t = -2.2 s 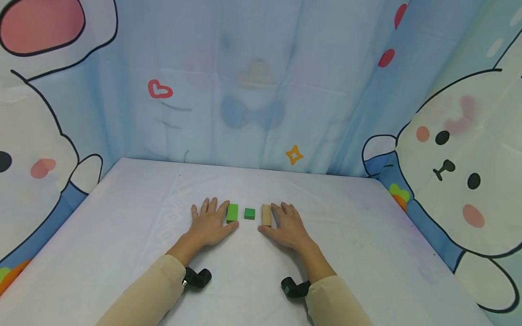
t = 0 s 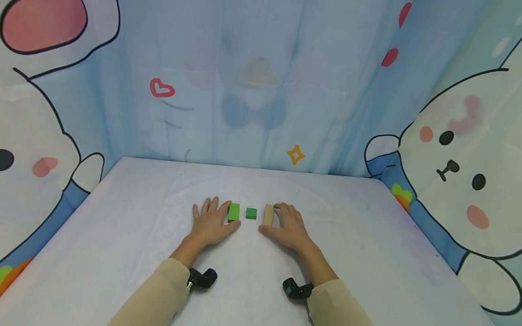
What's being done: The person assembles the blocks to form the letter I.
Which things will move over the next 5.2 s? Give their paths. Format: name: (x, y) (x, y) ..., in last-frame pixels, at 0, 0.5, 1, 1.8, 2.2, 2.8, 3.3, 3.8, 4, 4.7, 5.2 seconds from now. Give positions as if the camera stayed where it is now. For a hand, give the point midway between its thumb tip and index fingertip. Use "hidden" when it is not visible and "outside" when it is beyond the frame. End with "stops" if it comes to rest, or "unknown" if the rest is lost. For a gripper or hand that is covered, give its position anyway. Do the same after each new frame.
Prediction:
natural wood rectangular block: (268, 216) (268, 217) (268, 220) (267, 223) (266, 226) (264, 230) (263, 233) (263, 235) stops
right hand: (282, 214) (282, 215) (282, 218) (280, 222) (279, 224) (277, 228) (277, 231) (276, 233) stops

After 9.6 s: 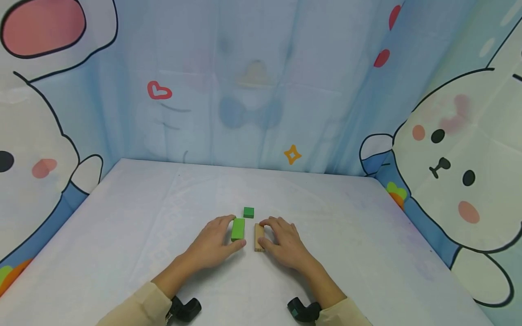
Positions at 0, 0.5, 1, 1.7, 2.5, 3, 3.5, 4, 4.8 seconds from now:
light green rectangular block: (238, 229) (241, 233) (244, 238) (248, 245) (251, 255) (252, 259) (252, 263) (255, 264) (259, 262)
left hand: (255, 226) (258, 228) (261, 233) (266, 242) (269, 251) (269, 256) (267, 258) (267, 258) (272, 259)

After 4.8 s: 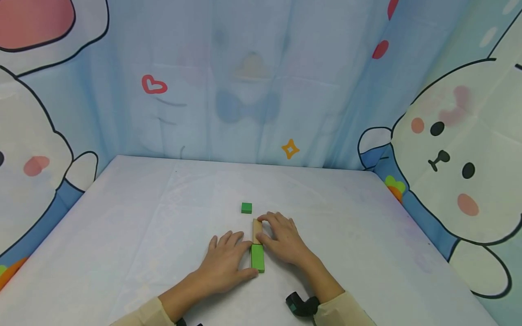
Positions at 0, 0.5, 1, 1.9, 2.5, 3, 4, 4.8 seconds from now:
right hand: (272, 225) (272, 225) (273, 226) (272, 228) (271, 230) (271, 235) stops

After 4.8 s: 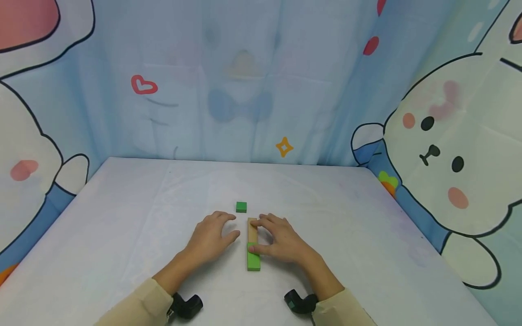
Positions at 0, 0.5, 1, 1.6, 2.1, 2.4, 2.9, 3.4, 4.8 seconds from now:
left hand: (253, 223) (251, 217) (250, 210) (251, 206) (251, 203) (252, 202) (253, 203) (254, 204) (258, 204)

